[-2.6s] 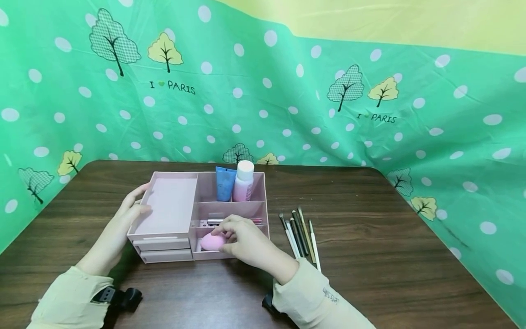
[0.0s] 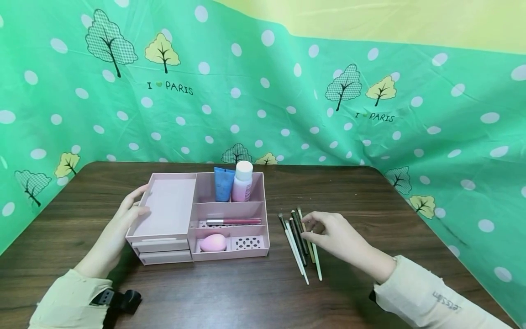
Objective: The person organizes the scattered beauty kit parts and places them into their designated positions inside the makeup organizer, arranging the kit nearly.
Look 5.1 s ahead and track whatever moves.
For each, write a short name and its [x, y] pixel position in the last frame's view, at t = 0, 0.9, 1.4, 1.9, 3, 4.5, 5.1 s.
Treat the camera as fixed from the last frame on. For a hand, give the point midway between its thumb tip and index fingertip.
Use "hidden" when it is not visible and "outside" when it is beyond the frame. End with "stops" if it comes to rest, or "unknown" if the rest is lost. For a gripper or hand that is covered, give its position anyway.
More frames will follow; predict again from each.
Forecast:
cream-white makeup brush: [316, 254] [316, 251] [320, 252] [319, 245] [269, 220] [177, 193] [159, 203]
right hand: [311, 230] [324, 237] [323, 236] [321, 228] [271, 207] [182, 185] [164, 196]

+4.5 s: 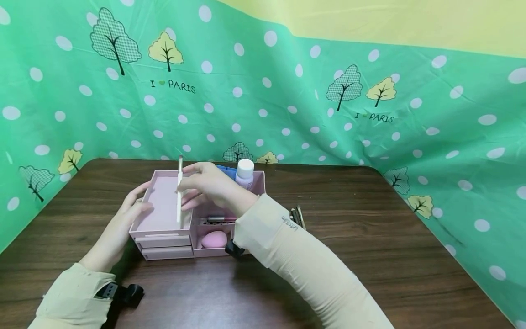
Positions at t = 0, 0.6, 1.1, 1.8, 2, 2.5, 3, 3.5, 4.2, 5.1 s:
cream-white makeup brush: [180, 190] [162, 200] [158, 204] stops
right hand: [185, 182] [167, 193] [168, 191] [195, 195] [207, 202] [242, 211] [271, 210] [287, 208] [300, 201] [298, 204]

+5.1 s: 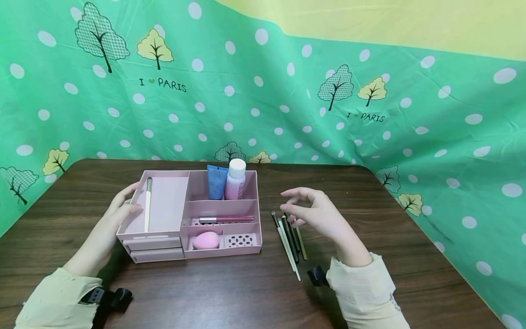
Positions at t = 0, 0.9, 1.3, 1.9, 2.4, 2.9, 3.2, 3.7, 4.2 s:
right hand: [290, 203] [288, 206] [286, 208] [283, 210] [280, 212] [278, 214] stops

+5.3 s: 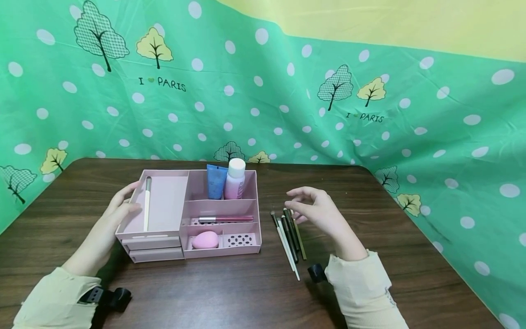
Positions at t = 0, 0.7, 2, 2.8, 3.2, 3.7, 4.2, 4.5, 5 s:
gold makeup brush: [298, 233] [298, 233] [298, 232] [303, 235] [307, 235] [307, 231] [302, 216] [295, 208] [274, 209]
right hand: [296, 200] [301, 204] [300, 216] [306, 226] [311, 232] [311, 226] [305, 213] [297, 204] [276, 205]

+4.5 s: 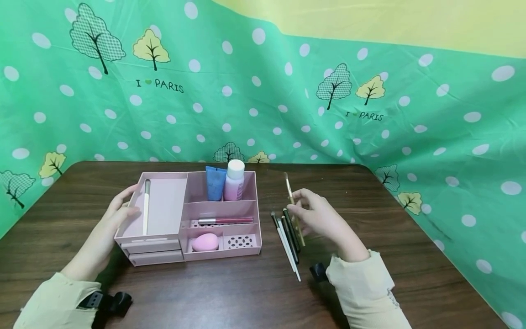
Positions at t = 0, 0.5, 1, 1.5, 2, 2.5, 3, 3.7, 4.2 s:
gold makeup brush: [294, 209] [273, 210] [242, 202] [205, 196] [178, 198] [168, 197] [157, 207] stops
right hand: [296, 204] [275, 206] [244, 196] [204, 191] [177, 192] [167, 193] [168, 193] [179, 193] [195, 202]

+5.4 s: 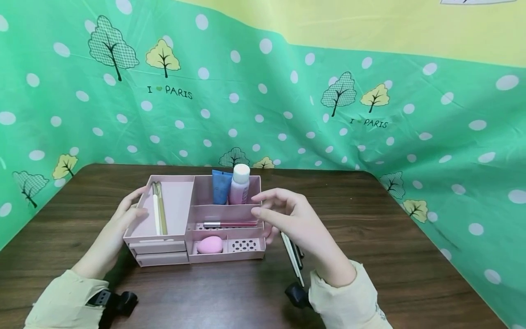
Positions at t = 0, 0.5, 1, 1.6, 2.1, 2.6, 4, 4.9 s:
right hand: [260, 208] [274, 201] [274, 203] [280, 207] [281, 213] [280, 217] [295, 219] [297, 224]

